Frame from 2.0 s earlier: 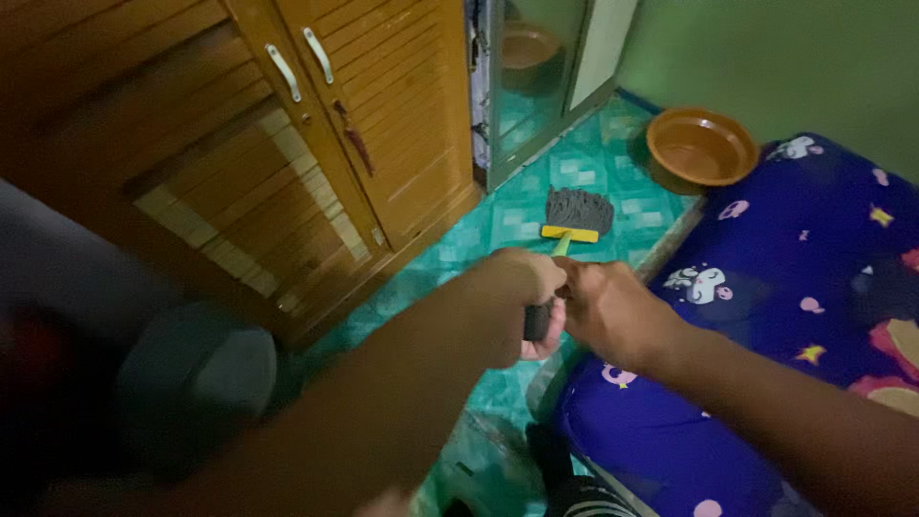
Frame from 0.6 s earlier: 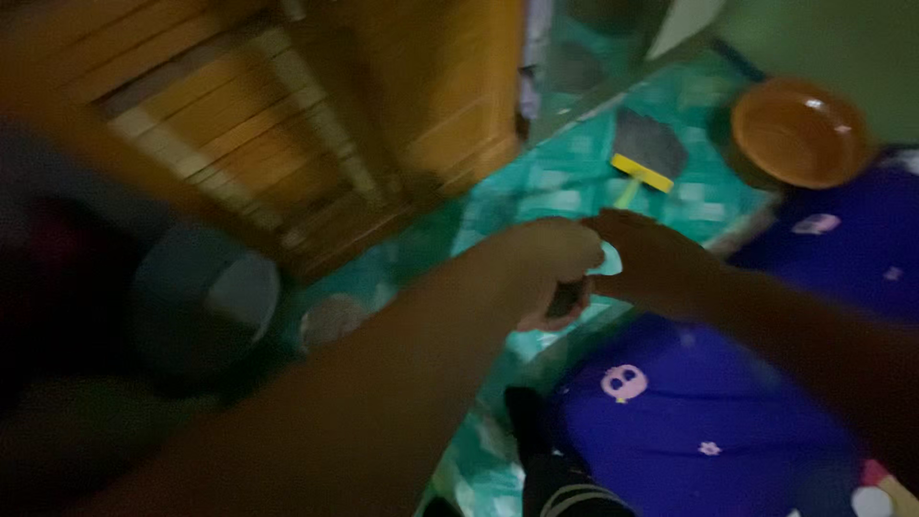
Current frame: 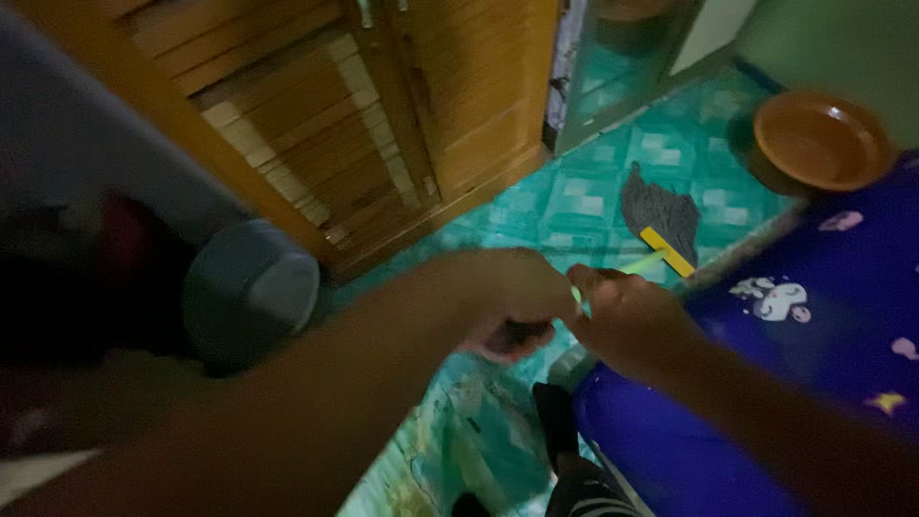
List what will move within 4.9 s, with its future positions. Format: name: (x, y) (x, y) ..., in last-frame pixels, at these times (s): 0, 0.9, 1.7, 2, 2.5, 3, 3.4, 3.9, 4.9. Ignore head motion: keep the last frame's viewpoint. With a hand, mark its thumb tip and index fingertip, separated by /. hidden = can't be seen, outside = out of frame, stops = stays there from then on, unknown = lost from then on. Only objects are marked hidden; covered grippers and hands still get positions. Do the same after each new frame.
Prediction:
string mop with green handle and yellow clamp: (645, 263) (725, 219) (620, 332) (523, 302) (641, 206) (643, 186) (673, 249) (688, 382) (629, 242)
left hand: (575, 316)/(556, 316) (737, 251)/(721, 266) (657, 398)/(648, 423) (583, 382)/(581, 409) (665, 251)/(663, 273) (673, 234)/(676, 256) (650, 305)/(652, 332) (657, 434)/(649, 484) (673, 274)/(670, 310)
right hand: (569, 311)/(572, 281) (697, 287)/(698, 254) (624, 415)/(626, 399) (546, 393)/(541, 367) (646, 292)/(634, 262) (659, 275)/(644, 240) (637, 343)/(630, 306) (640, 481)/(629, 440) (676, 322)/(657, 297)

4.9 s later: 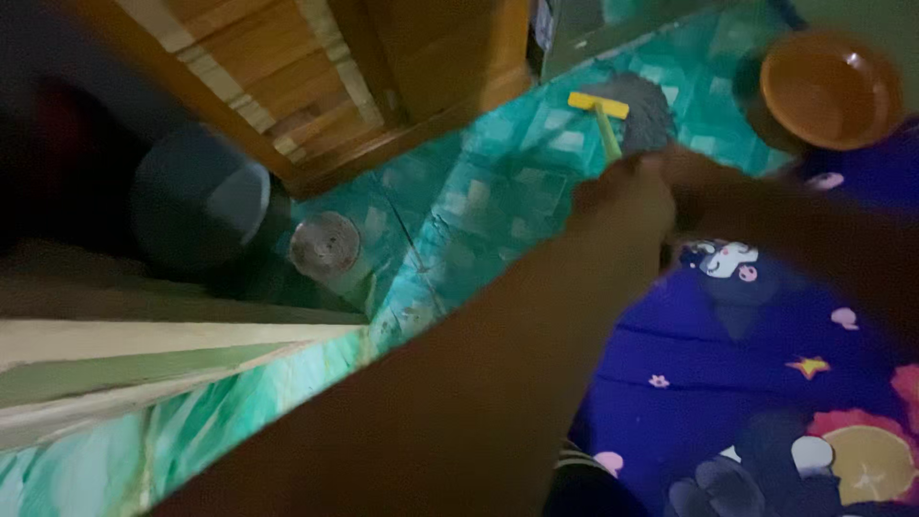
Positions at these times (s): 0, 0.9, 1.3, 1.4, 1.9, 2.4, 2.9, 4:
string mop with green handle and yellow clamp: (607, 131) (545, 193) (467, 299) (460, 324) (467, 294) (530, 168) (546, 174) (508, 319)
left hand: (640, 166)/(630, 212) (576, 259)/(572, 287) (456, 379)/(452, 407) (430, 409)/(424, 436) (452, 352)/(444, 378) (556, 207)/(562, 221) (522, 274)/(526, 292) (459, 385)/(455, 399)
right hand: (638, 234)/(628, 206) (565, 291)/(558, 270) (452, 394)/(452, 361) (424, 429)/(420, 387) (434, 389)/(428, 360) (553, 260)/(544, 229) (539, 265)/(543, 235) (472, 402)/(457, 375)

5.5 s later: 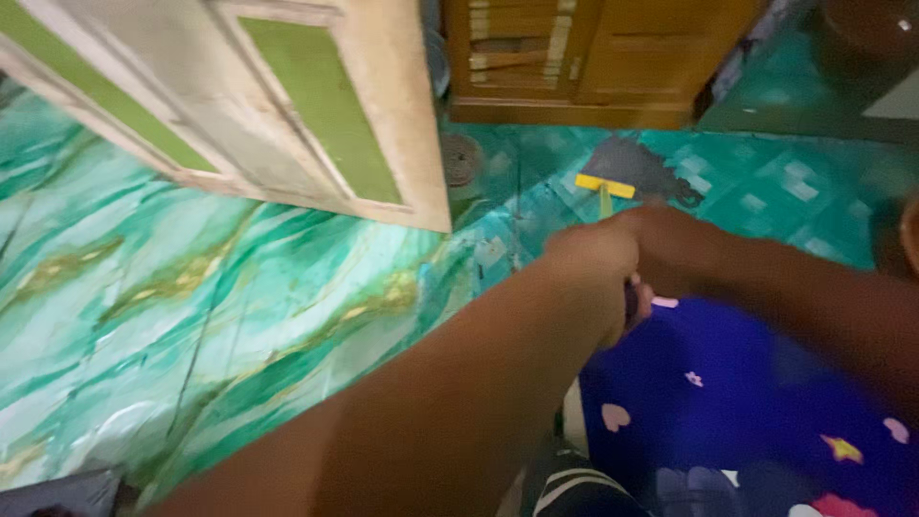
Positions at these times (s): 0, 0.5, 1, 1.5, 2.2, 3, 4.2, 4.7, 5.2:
string mop with green handle and yellow clamp: (605, 203) (534, 300) (493, 255) (556, 159) (591, 196) outside (514, 449) outside outside
left hand: (638, 217)/(639, 245) (538, 347)/(539, 371) (502, 303)/(505, 329) (568, 178)/(572, 207) (591, 228)/(587, 253) outside outside outside outside
right hand: (631, 283)/(628, 271) (522, 380)/(510, 362) (488, 344)/(478, 315) (570, 234)/(567, 214) (576, 269)/(583, 245) outside outside/(528, 509) outside outside

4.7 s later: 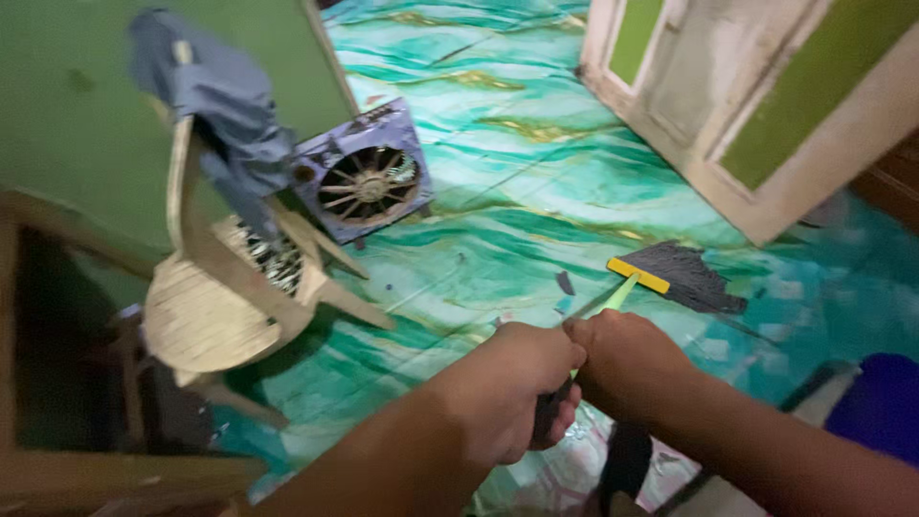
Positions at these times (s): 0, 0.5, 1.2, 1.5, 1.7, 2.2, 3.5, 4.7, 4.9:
string mop with green handle and yellow clamp: (620, 294) (538, 275) (620, 148) (624, 145) (618, 148) (528, 155) (493, 63) (367, 157) (358, 139)
left hand: (579, 355)/(576, 367) (523, 339)/(523, 349) (643, 182)/(647, 188) (650, 193)/(653, 196) (637, 199)/(640, 199) (535, 220)/(538, 229) (507, 106)/(509, 113) (343, 198)/(326, 192) (340, 136)/(327, 133)
right hand: (580, 373)/(571, 350) (519, 353)/(521, 335) (636, 207)/(624, 186) (636, 206)/(620, 181) (626, 209)/(607, 181) (529, 239)/(513, 212) (502, 117)/(498, 104) (329, 190)/(356, 174) (349, 153)/(371, 138)

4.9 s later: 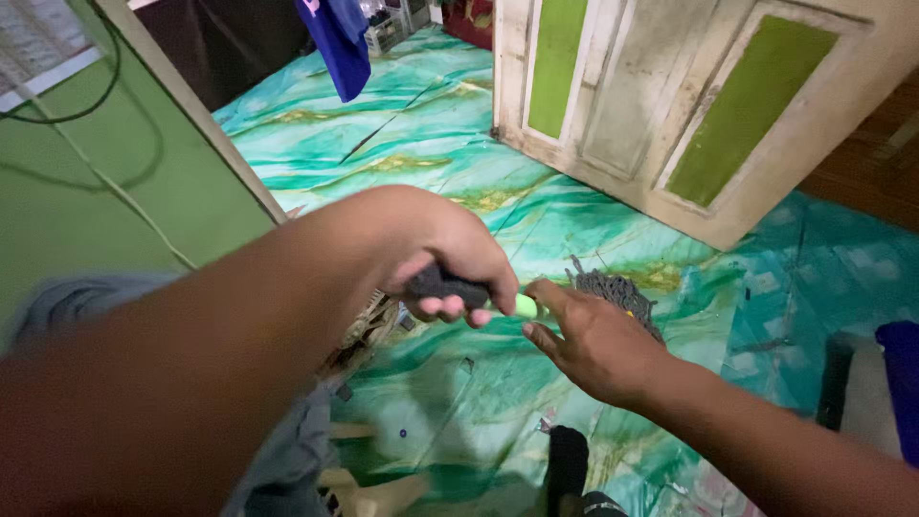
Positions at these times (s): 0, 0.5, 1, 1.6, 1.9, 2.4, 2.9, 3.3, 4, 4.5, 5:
string mop with green handle and yellow clamp: (534, 309) (517, 171) (514, 130) (462, 57) (451, 25) outside outside outside outside (545, 20) (574, 29)
left hand: (516, 314)/(495, 313) (420, 15)/(462, 101) outside/(428, 39) outside outside outside outside outside outside outside outside
right hand: (524, 330)/(528, 296) (514, 205)/(521, 204) (517, 176)/(516, 167) (469, 99)/(473, 89) (442, 35)/(451, 29) outside/(463, 4) outside outside outside (518, 70)/(539, 82) (547, 66)/(535, 76)

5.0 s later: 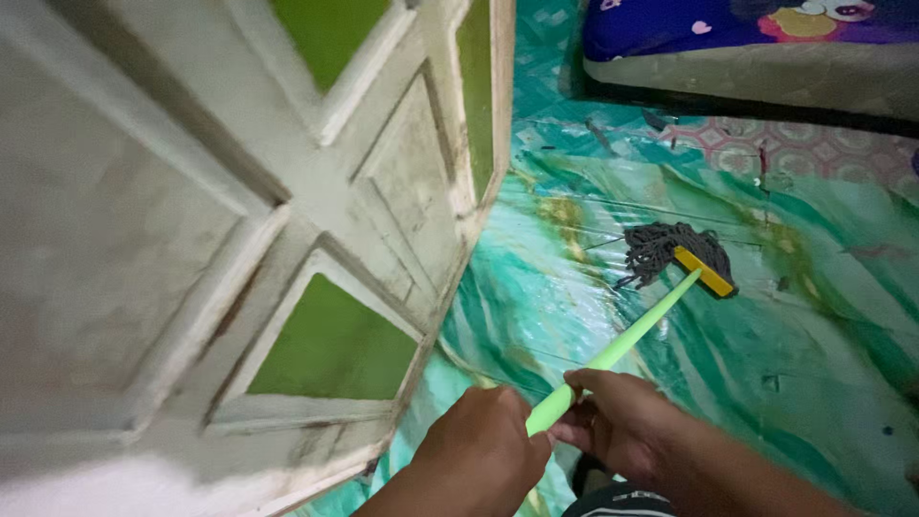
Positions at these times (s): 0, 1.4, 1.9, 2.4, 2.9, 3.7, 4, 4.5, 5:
string mop with green handle and yellow clamp: (632, 335) (715, 331) (716, 363) (787, 286) (815, 221) outside outside outside outside
left hand: (544, 440)/(512, 437) (597, 419)/(568, 426) (613, 394)/(596, 386) (704, 315)/(671, 312) (776, 283)/(745, 292) outside outside outside outside
right hand: (571, 373)/(564, 393) (643, 334)/(638, 360) (646, 375)/(647, 392) (707, 309)/(705, 318) (745, 262)/(746, 276) (630, 485)/(614, 488) outside outside outside

